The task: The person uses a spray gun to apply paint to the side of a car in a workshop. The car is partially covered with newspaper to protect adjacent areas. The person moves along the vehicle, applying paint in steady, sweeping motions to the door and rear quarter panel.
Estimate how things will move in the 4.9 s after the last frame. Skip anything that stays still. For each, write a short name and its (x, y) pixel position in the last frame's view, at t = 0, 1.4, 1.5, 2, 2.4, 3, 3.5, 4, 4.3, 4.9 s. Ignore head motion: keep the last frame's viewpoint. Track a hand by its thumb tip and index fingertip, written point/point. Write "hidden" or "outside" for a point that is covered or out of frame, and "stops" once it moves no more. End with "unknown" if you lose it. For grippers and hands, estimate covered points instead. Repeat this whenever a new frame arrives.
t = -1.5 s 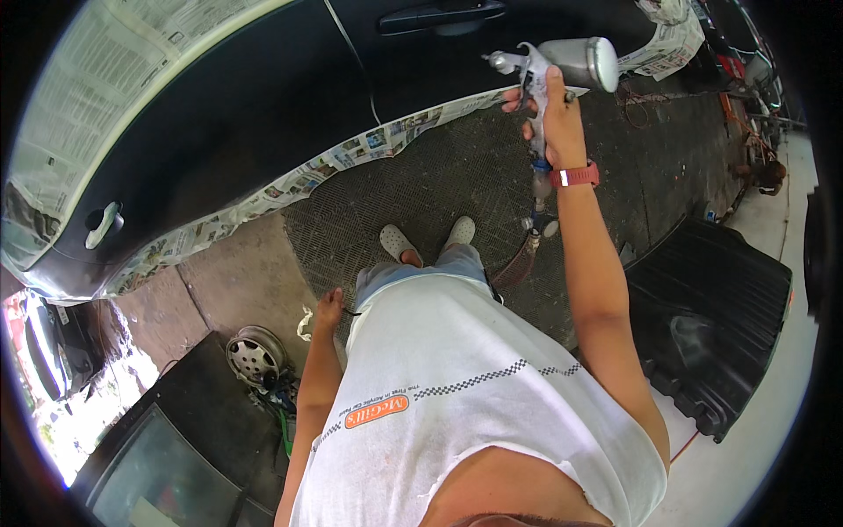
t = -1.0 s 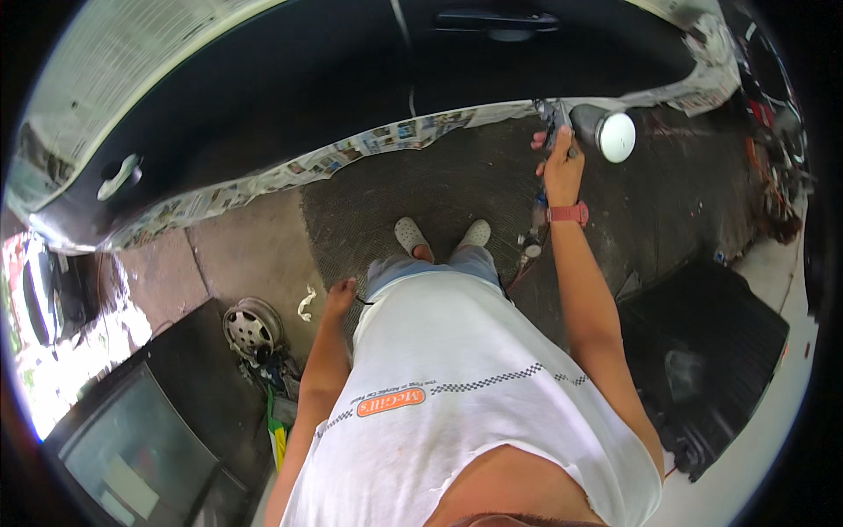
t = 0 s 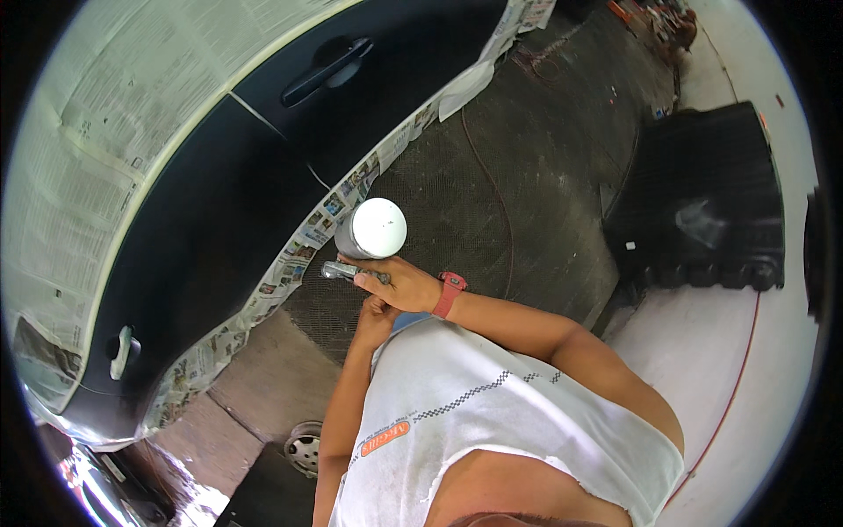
silver paint spray gun with cup and air hose: (361, 248) (211, 383) (203, 372) (249, 315) (209, 338) (214, 315) (211, 316) (167, 363) (196, 311) (177, 334)
left hand: (404, 300)/(406, 298) (251, 435)/(255, 426) (247, 451)/(255, 444) (286, 463)/(291, 459) (266, 454)/(270, 450) (301, 461)/(304, 458) (286, 448)/(290, 445) (299, 452)/(302, 449) (297, 449)/(302, 447) (288, 445)/(292, 443)
right hand: (358, 279)/(346, 261) (210, 399)/(217, 393) (203, 386)/(214, 387) (234, 316)/(244, 308) (205, 351)/(217, 350) (209, 323)/(222, 329) (206, 322)/(220, 331) (166, 378)/(181, 376) (188, 321)/(207, 318) (173, 347)/(190, 342)

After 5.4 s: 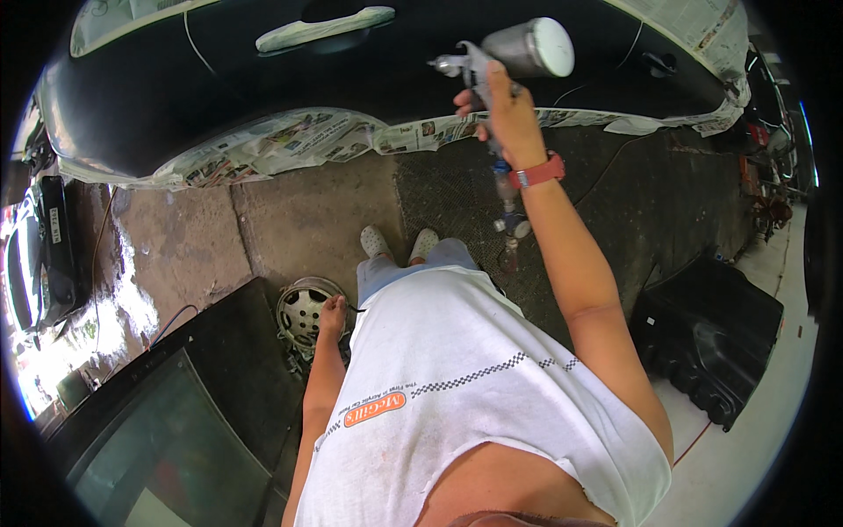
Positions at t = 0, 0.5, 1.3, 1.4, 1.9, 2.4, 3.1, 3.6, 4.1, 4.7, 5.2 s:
silver paint spray gun with cup and air hose: (498, 66) (635, 93) (494, 33) (526, 35) (643, 113) (499, 127) (336, 154) (221, 168) (351, 154) (193, 161) (307, 127)
left hand: (343, 295)/(340, 297) (340, 286)/(338, 286) (340, 294)/(341, 295) (342, 292)/(341, 293) (341, 286)/(337, 286) (399, 235)/(396, 221) (336, 230)/(346, 224) (254, 238)/(263, 232) (285, 255)/(293, 246) (253, 296)/(255, 298) (258, 283)/(257, 284)
right hand: (493, 65)/(467, 81) (634, 83)/(607, 87) (499, 27)/(462, 45) (530, 28)/(496, 41) (650, 105)/(620, 102) (494, 138)/(462, 132) (317, 163)/(311, 179) (203, 193)/(213, 176) (341, 150)/(335, 154) (177, 182)/(191, 183) (293, 135)/(300, 141)

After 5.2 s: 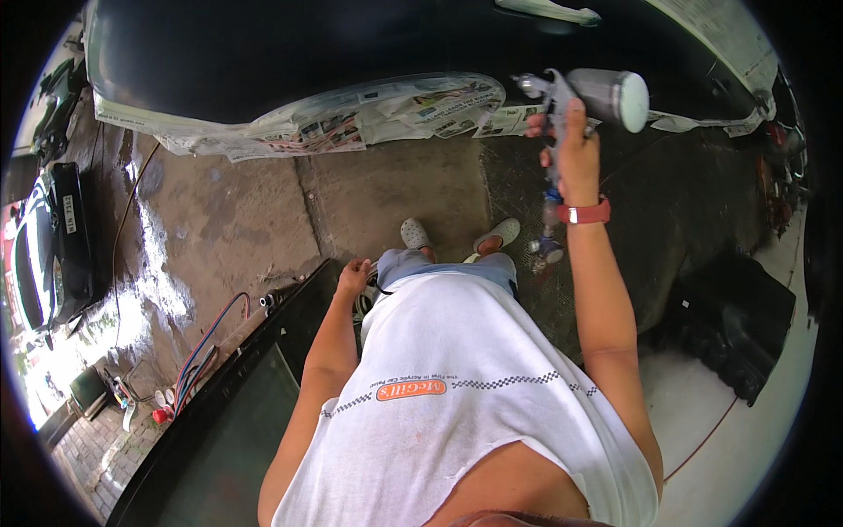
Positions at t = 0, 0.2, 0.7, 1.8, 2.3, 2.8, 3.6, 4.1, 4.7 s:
silver paint spray gun with cup and air hose: (577, 97) (623, 114) (502, 61) (605, 48) (427, 14) (619, 53) (513, 121) (628, 173) (632, 261)
left hand: (369, 261)/(362, 262) (360, 263)/(356, 265) (372, 260)/(368, 263) (365, 255)/(362, 260) (371, 270)/(365, 272) (368, 262)/(364, 265) (362, 262)/(358, 265) (386, 267)/(378, 268) (503, 203)/(490, 200)
right hand: (575, 101)/(544, 106) (625, 107)/(592, 108) (494, 68)/(463, 85) (611, 43)/(569, 51) (440, 3)/(403, 41) (630, 45)/(588, 46) (505, 137)/(482, 152) (616, 174)/(615, 160) (625, 262)/(622, 252)

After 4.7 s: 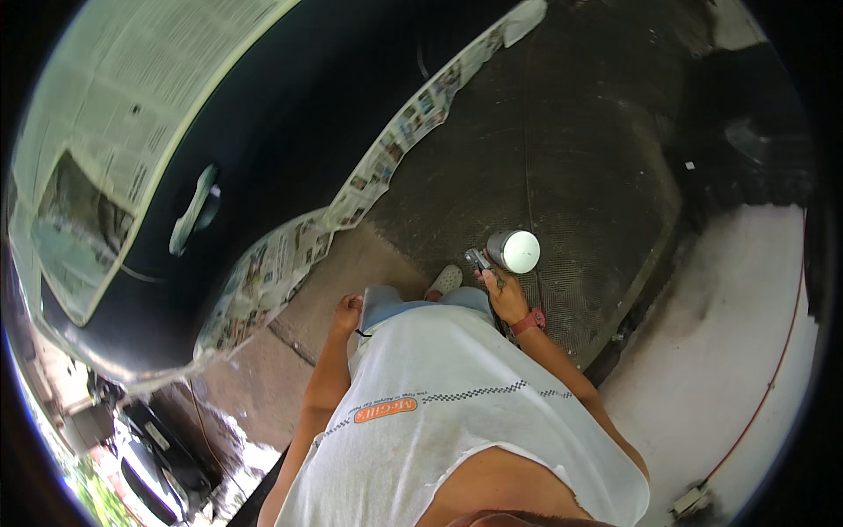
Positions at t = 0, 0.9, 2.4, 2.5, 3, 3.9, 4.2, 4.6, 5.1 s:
silver paint spray gun with cup and air hose: (501, 258) (603, 207) (715, 92) (715, 90) (718, 54) outside outside outside outside
left hand: (360, 297)/(357, 297) (448, 161)/(441, 168) (616, 21)/(610, 24) (618, 17)/(613, 19) (636, 21)/(631, 25) outside outside outside outside
right hand: (484, 273)/(484, 257) (592, 205)/(590, 211) (712, 85)/(704, 90) (712, 83)/(704, 88) (714, 48)/(709, 53) outside outside outside outside

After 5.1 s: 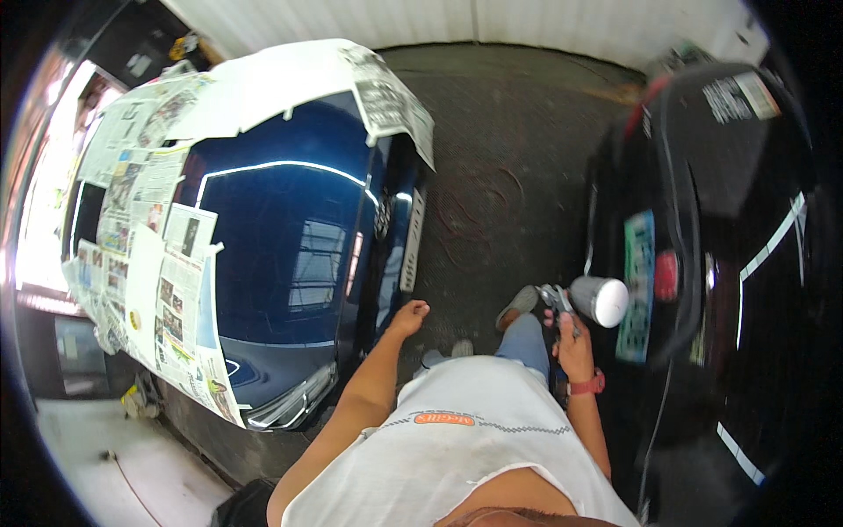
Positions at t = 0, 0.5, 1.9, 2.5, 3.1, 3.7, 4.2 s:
silver paint spray gun with cup and air hose: (580, 300) (598, 107) outside outside outside (284, 5) (252, 32)
left hand: (426, 310)/(422, 308) (453, 261)/(452, 268) (491, 81)/(492, 91) outside outside (316, 8)/(316, 9) (306, 51)/(306, 59)
right hand: (564, 316)/(561, 299) (591, 109)/(579, 116) outside outside outside (286, 1)/(294, 7) (256, 28)/(265, 32)

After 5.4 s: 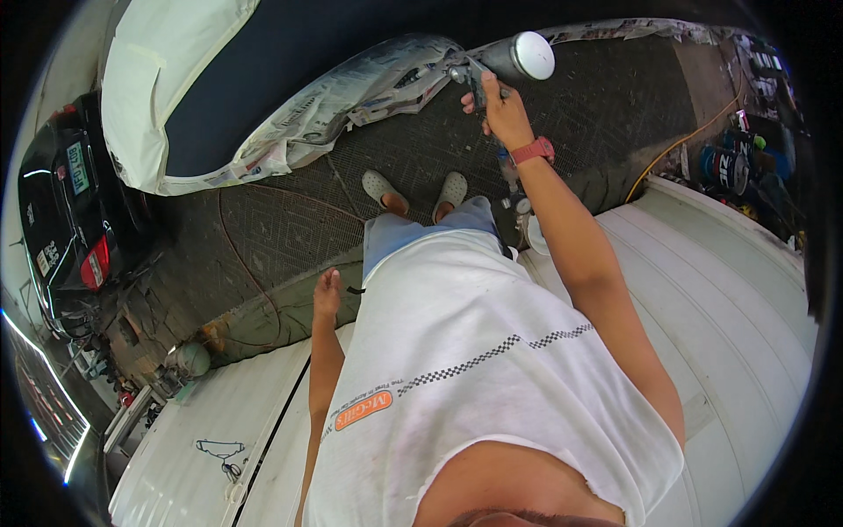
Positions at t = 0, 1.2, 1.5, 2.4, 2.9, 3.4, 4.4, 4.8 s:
silver paint spray gun with cup and air hose: (495, 69) (529, 55) (547, 58) (473, 54) (592, 18) (369, 67) (495, 17) (372, 41)
left hand: (337, 272)/(334, 271) (340, 269)/(337, 266) (349, 281)/(344, 280) (352, 284)/(347, 284) (343, 263)/(340, 260) (350, 267)/(349, 266) (347, 256)/(345, 254) (347, 257)/(344, 256)
right hand: (487, 72)/(472, 88) (517, 56)/(499, 72) (530, 60)/(511, 73) (460, 64)/(449, 85) (574, 19)/(558, 39) (356, 86)/(360, 101) (477, 22)/(463, 45) (359, 52)/(361, 73)

